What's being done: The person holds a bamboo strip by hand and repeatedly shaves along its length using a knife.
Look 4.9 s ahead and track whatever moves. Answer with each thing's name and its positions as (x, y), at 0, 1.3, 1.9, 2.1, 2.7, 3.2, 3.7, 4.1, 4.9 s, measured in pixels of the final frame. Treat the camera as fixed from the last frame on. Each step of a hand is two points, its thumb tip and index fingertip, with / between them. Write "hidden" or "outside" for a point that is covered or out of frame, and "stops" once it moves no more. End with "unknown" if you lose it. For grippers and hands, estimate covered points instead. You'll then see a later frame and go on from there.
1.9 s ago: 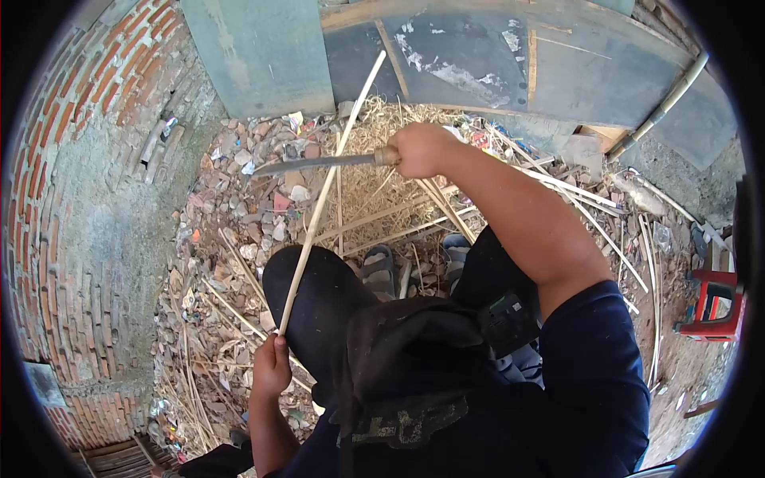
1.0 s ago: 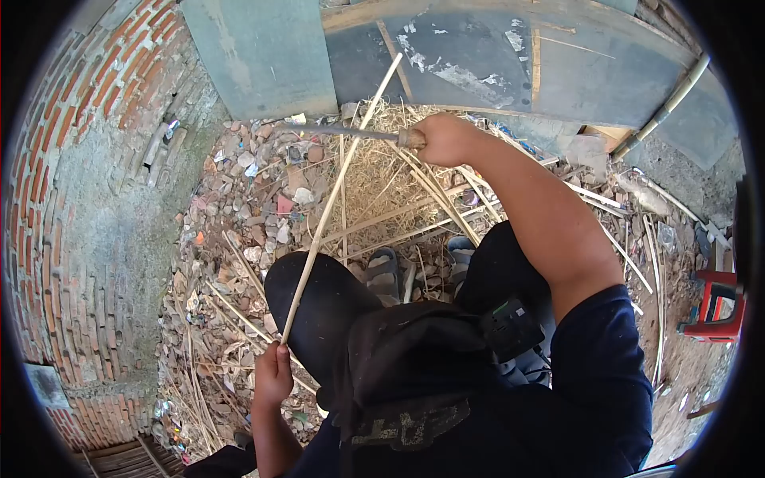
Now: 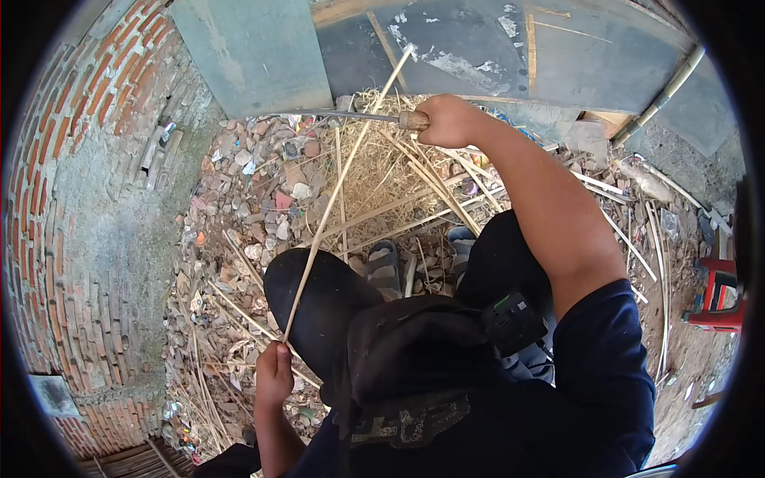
long pale bamboo strip: (337, 189) (329, 183) (321, 189) (321, 188) (327, 187) (323, 192) (322, 193) (322, 189) (327, 177)
long knife with wooden handle: (359, 116) (316, 169) (308, 174) (307, 148) (305, 218) (329, 128) (330, 119) (342, 104) (319, 180)
right hand: (428, 137)/(430, 129) (390, 177)/(389, 172) (384, 175)/(385, 171) (384, 163)/(385, 157) (378, 186)/(378, 180) (401, 154)/(400, 148) (402, 140)/(402, 136) (408, 136)/(408, 129) (401, 149)/(397, 144)

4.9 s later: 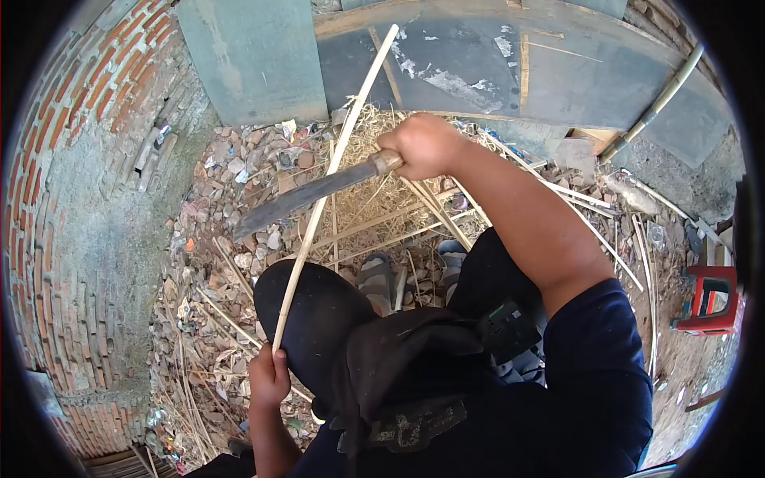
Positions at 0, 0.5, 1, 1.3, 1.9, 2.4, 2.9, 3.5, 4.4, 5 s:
long pale bamboo strip: (326, 186) (321, 188) (338, 208) (329, 209) (335, 212) (334, 210) (335, 218) (339, 208) (325, 207) (323, 206)
long knife with wooden handle: (320, 188) (317, 199) (330, 192) (338, 140) (345, 139) (357, 123) (368, 118) (350, 135) (339, 137) (323, 184)
left hand: (280, 347)/(278, 360) (283, 359)/(280, 371) (287, 364)/(282, 375) (287, 366)/(284, 370) (285, 363)/(280, 372) (284, 361)/(279, 370) (280, 359)/(275, 367) (283, 362)/(276, 367) (280, 362)/(288, 377) (284, 358)/(286, 370)
right hand: (400, 161)/(396, 156) (397, 164)/(394, 160) (411, 175)/(407, 169) (415, 151)/(413, 146) (422, 152)/(417, 146) (431, 144)/(432, 139) (429, 143)/(429, 139) (426, 151)/(423, 145) (407, 162)/(409, 155) (403, 171)/(401, 166)

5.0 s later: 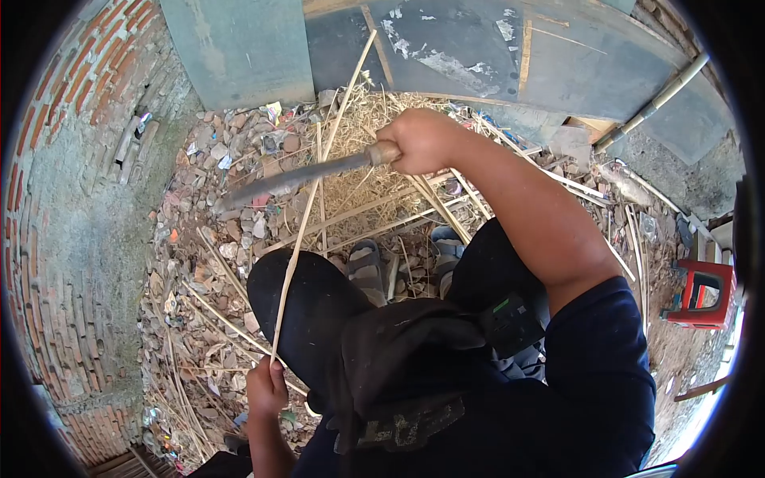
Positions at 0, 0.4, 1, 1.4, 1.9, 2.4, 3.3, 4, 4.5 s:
long pale bamboo strip: (312, 194) (315, 198) (323, 208) (321, 204) (319, 194) (323, 193) (330, 200) (329, 209) (330, 196)
long knife with wooden handle: (313, 171) (313, 180) (340, 117) (338, 110) (328, 113) (341, 95) (332, 146) (350, 114) (333, 153)
right hand: (401, 157)/(398, 152) (401, 167)/(398, 158) (420, 137)/(419, 132) (411, 134)/(412, 127) (409, 135)/(408, 126) (422, 124)/(418, 115) (422, 142)/(418, 132) (436, 131)/(434, 123) (428, 142)/(424, 135)

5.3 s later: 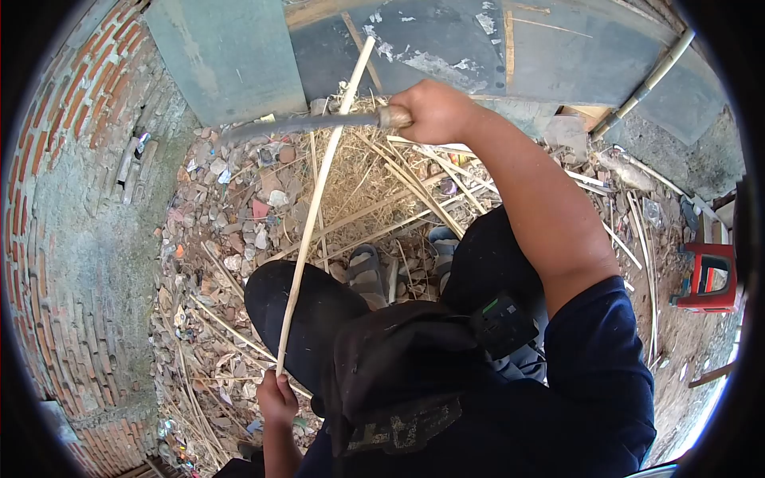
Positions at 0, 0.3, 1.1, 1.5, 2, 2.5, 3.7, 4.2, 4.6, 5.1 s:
long pale bamboo strip: (316, 203) (322, 208) (319, 196) stops
long knife with wooden handle: (320, 121) (348, 95) (329, 122) (333, 123) (343, 103) (353, 86) (364, 74) (374, 69) (381, 53) (393, 48)
left hand: (282, 373)/(282, 381) (279, 369)/(277, 380) (280, 367)/(278, 375) (280, 365)/(278, 372) (279, 362)/(276, 371) (275, 362)/(273, 369) (269, 363)/(267, 370) stops
right hand: (408, 131)/(405, 123) (425, 117)/(422, 111) (418, 115)/(413, 106) (423, 116)/(419, 108) (430, 102)/(428, 93) (429, 100)/(423, 89) (435, 101)/(429, 94) (438, 101)/(431, 89) (437, 93)/(439, 86) (450, 93)/(448, 83)

